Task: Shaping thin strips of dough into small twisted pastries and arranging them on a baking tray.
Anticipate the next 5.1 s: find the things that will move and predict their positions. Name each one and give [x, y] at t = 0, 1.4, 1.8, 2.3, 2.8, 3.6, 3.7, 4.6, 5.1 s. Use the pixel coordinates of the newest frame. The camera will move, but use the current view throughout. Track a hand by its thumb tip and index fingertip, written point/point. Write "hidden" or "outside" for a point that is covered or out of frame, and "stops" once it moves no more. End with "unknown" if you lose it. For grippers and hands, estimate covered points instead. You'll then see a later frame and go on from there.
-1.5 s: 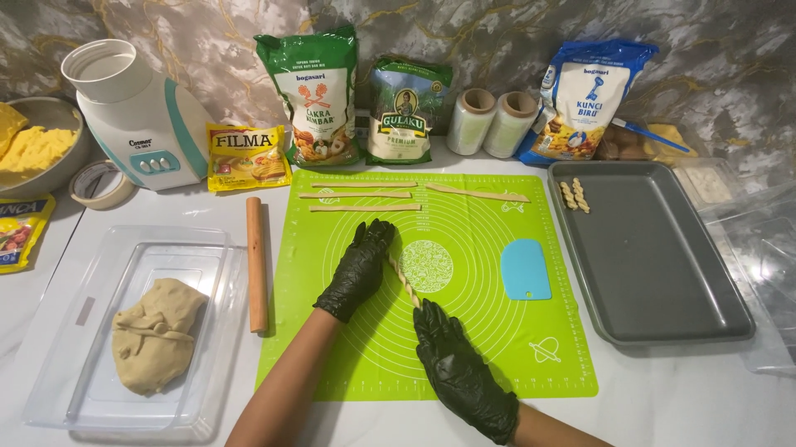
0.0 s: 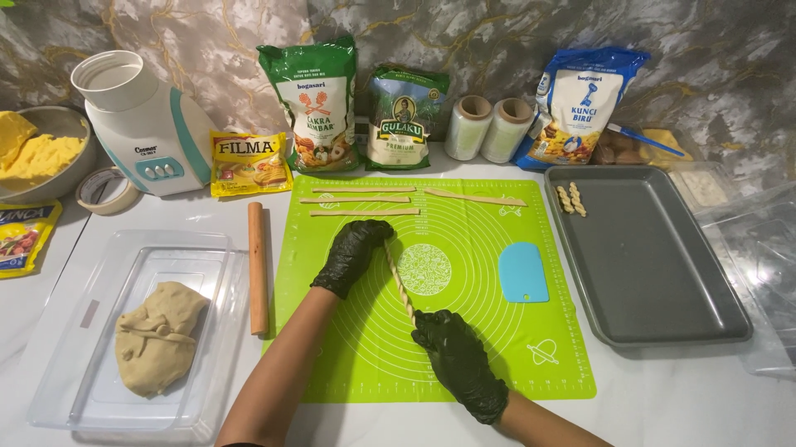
thin twisted dough strip: [400, 284] [413, 275] [416, 275] [414, 282] [414, 278] [416, 281] [417, 282] stops
left hand: [386, 236]/[394, 231] [372, 277]/[370, 257] [373, 289]/[375, 261] [372, 286]/[374, 258] [377, 290]/[377, 259] [377, 288]/[383, 258] [377, 287]/[381, 255] [368, 276]/[379, 253] [370, 275]/[380, 255]
right hand: [416, 337]/[419, 321] [465, 300]/[450, 277] [459, 284]/[443, 258] [469, 299]/[449, 279] [462, 302]/[447, 274] [461, 311]/[445, 280] [457, 317]/[447, 286] [453, 324]/[447, 300] [455, 322]/[446, 292]

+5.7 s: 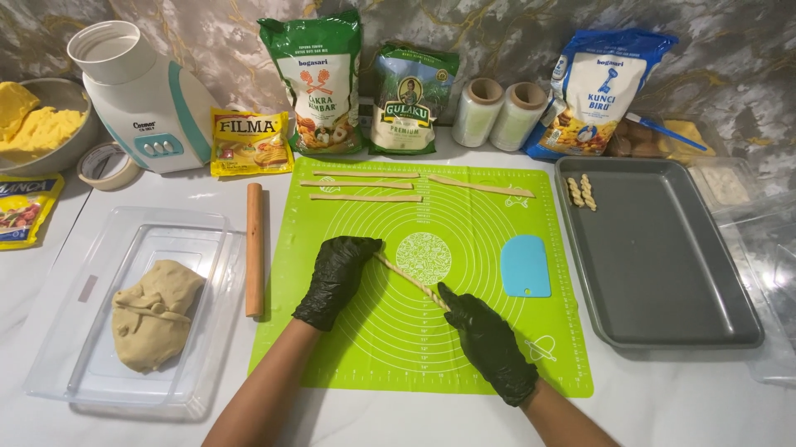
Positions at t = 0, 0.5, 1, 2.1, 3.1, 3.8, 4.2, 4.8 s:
left hand: [377, 256]/[382, 243] [375, 252]/[377, 240] [365, 252]/[370, 243] [369, 263]/[376, 256] [375, 257]/[380, 243] [393, 269]/[401, 251] [400, 272]/[408, 254] [406, 262]/[406, 246]
right hand: [456, 318]/[442, 291] [445, 321]/[448, 307] [452, 296]/[451, 284] [458, 291]/[456, 280] [462, 272]/[461, 260] [426, 271]/[414, 254] [417, 271]/[402, 254] [407, 275]/[401, 257]

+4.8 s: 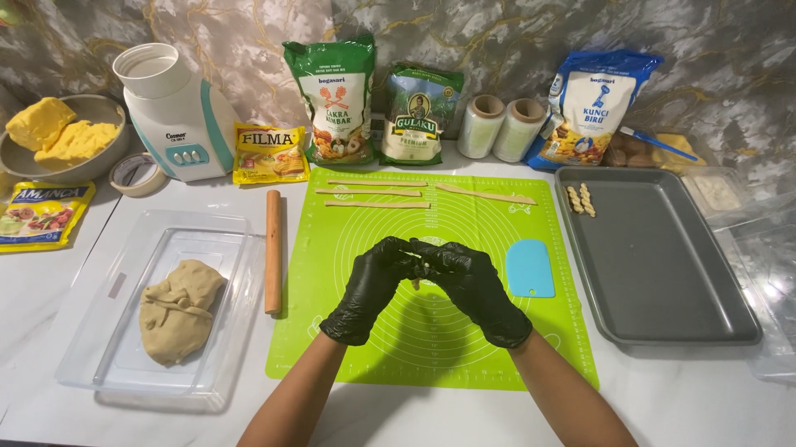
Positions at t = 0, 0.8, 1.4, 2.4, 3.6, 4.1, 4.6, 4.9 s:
thin twisted dough strip: [417, 278] [427, 275] [420, 277] [418, 262] [422, 257] [415, 265] [419, 270] [423, 270]
left hand: [417, 259]/[417, 244] [413, 274]/[424, 274] [410, 272]/[421, 269] [419, 270]/[417, 253] [415, 263]/[414, 250] [410, 274]/[405, 248] [407, 272]/[413, 262] [406, 269]/[414, 261]
right hand: [419, 268]/[413, 251] [431, 263]/[425, 257] [426, 269]/[422, 263] [437, 257]/[434, 250] [435, 255]/[433, 246] [427, 256]/[427, 247] [431, 267]/[428, 260] [428, 274]/[427, 262]

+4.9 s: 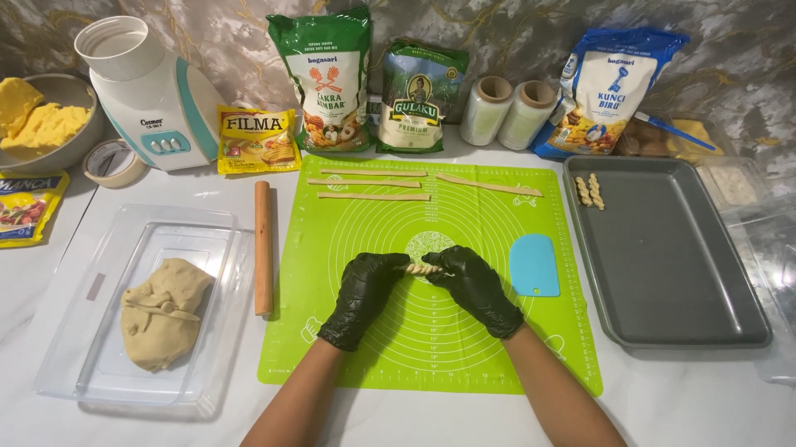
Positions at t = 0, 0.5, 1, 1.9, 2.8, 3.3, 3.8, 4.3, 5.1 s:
thin twisted dough strip: [423, 269] [421, 270] [426, 268] [438, 270] [440, 272] [434, 265] [431, 268] [424, 270] [421, 272]
blue plastic dough scraper: [534, 266] [534, 266] [534, 266] [531, 258] [477, 261] [467, 251] [445, 258] [438, 245] [443, 249]
left hand: [405, 269]/[413, 260] [407, 270]/[418, 262] [420, 272]/[428, 261] [446, 277]/[438, 276] [424, 280]/[436, 268] [425, 266]/[437, 264] [428, 274]/[432, 256] [410, 267]/[415, 249] [407, 270]/[409, 263]
right hand: [428, 273]/[427, 259] [439, 274]/[433, 269] [436, 270]/[434, 264] [486, 270]/[550, 229] [468, 292]/[501, 250] [461, 259]/[479, 235] [439, 270]/[459, 228] [430, 265]/[436, 237] [433, 267]/[446, 244]

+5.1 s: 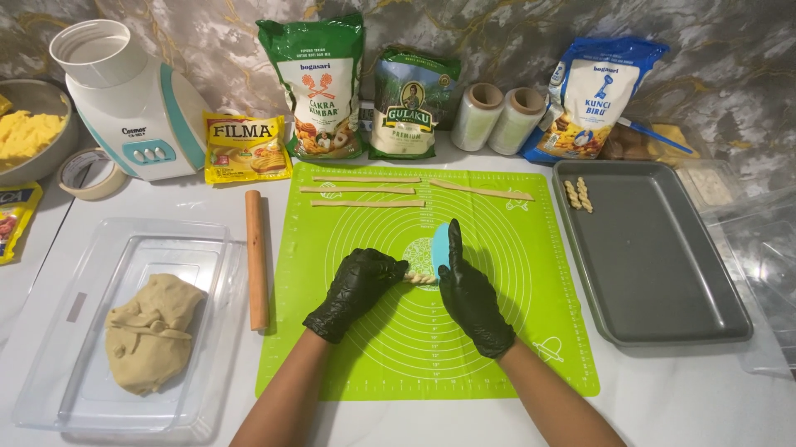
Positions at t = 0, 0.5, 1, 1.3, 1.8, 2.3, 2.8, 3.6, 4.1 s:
thin twisted dough strip: [420, 278] [420, 281] [420, 282] [417, 279] [437, 289] [559, 254] [605, 192] [593, 193] [605, 189]
blue plastic dough scraper: [442, 255] [495, 244] [511, 257] stops
left hand: [407, 276]/[408, 270] [408, 278]/[412, 266] [407, 278]/[410, 268] [408, 279]/[412, 267] [425, 290]/[433, 278] [546, 244]/[556, 238] [619, 168]/[617, 179] [589, 171]/[589, 172] [622, 165]/[606, 166]
right hand: [433, 273]/[445, 249] [487, 249]/[518, 211] [458, 276]/[466, 253] [422, 290]/[420, 275] [453, 294]/[445, 282] [574, 268]/[574, 258] [611, 203]/[611, 197] [603, 204]/[603, 194] [605, 202]/[605, 190]

